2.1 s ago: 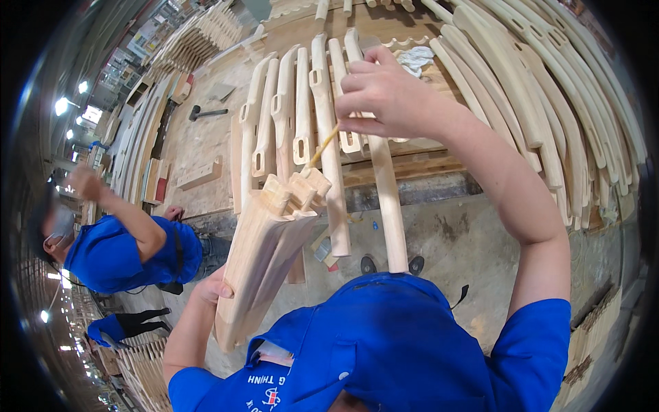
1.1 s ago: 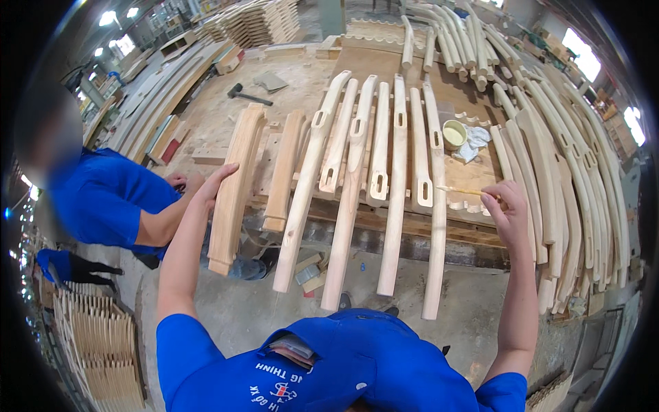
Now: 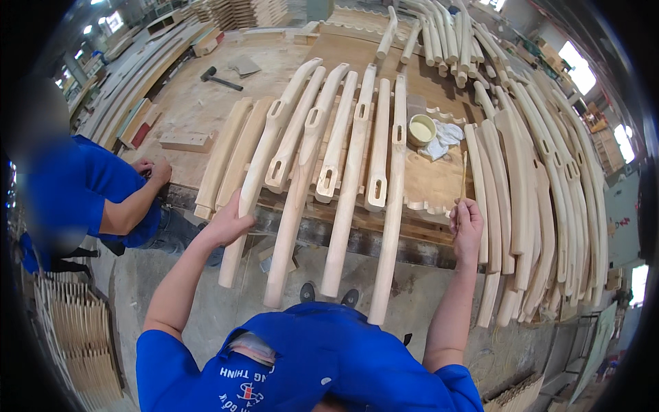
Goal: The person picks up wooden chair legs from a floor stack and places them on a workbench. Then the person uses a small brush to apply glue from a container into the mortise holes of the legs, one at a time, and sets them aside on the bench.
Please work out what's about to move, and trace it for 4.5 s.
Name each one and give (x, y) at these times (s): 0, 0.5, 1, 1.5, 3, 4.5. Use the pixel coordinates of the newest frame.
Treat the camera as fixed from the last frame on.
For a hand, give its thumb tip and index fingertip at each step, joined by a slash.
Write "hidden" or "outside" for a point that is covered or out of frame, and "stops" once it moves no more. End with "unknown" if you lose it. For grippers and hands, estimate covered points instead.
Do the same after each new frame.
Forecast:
thin wooden glue brush: (462, 191) (455, 189) (456, 202) (443, 242) (213, 130) (283, 88)
round glue cup: (421, 131) (421, 131) (421, 131) (421, 131) (205, 180) (257, 153)
left hand: (253, 220)/(249, 190) (287, 264)/(268, 223) (406, 106)/(401, 100) (416, 109)/(405, 93) (183, 188)/(196, 180) (240, 159)/(258, 150)
right hand: (462, 203)/(456, 202) (455, 195)/(449, 194) (453, 219)/(452, 211) (443, 261)/(440, 255) (201, 144)/(210, 143) (274, 86)/(285, 85)

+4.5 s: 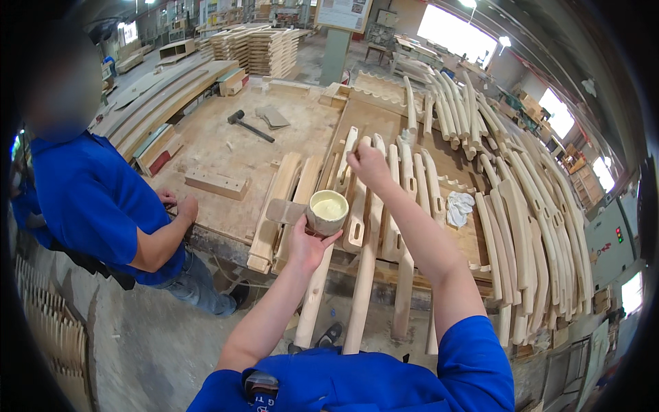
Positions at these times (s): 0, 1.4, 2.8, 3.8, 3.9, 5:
thin wooden glue brush: (355, 154) (375, 179) (377, 203) (407, 202) (404, 199) (355, 206)
round glue cup: (327, 212) (331, 209) (330, 211) (313, 212) (313, 212) (311, 206)
left hand: (306, 215)/(320, 209) (308, 212)/(313, 208) (305, 213)/(317, 206) (287, 217)/(301, 208) (286, 216)/(299, 208) (285, 207)/(305, 199)
right hand: (349, 151)/(356, 152) (368, 179)/(370, 182) (367, 209)/(376, 210) (403, 214)/(397, 214) (402, 212)/(396, 211) (363, 208)/(364, 209)

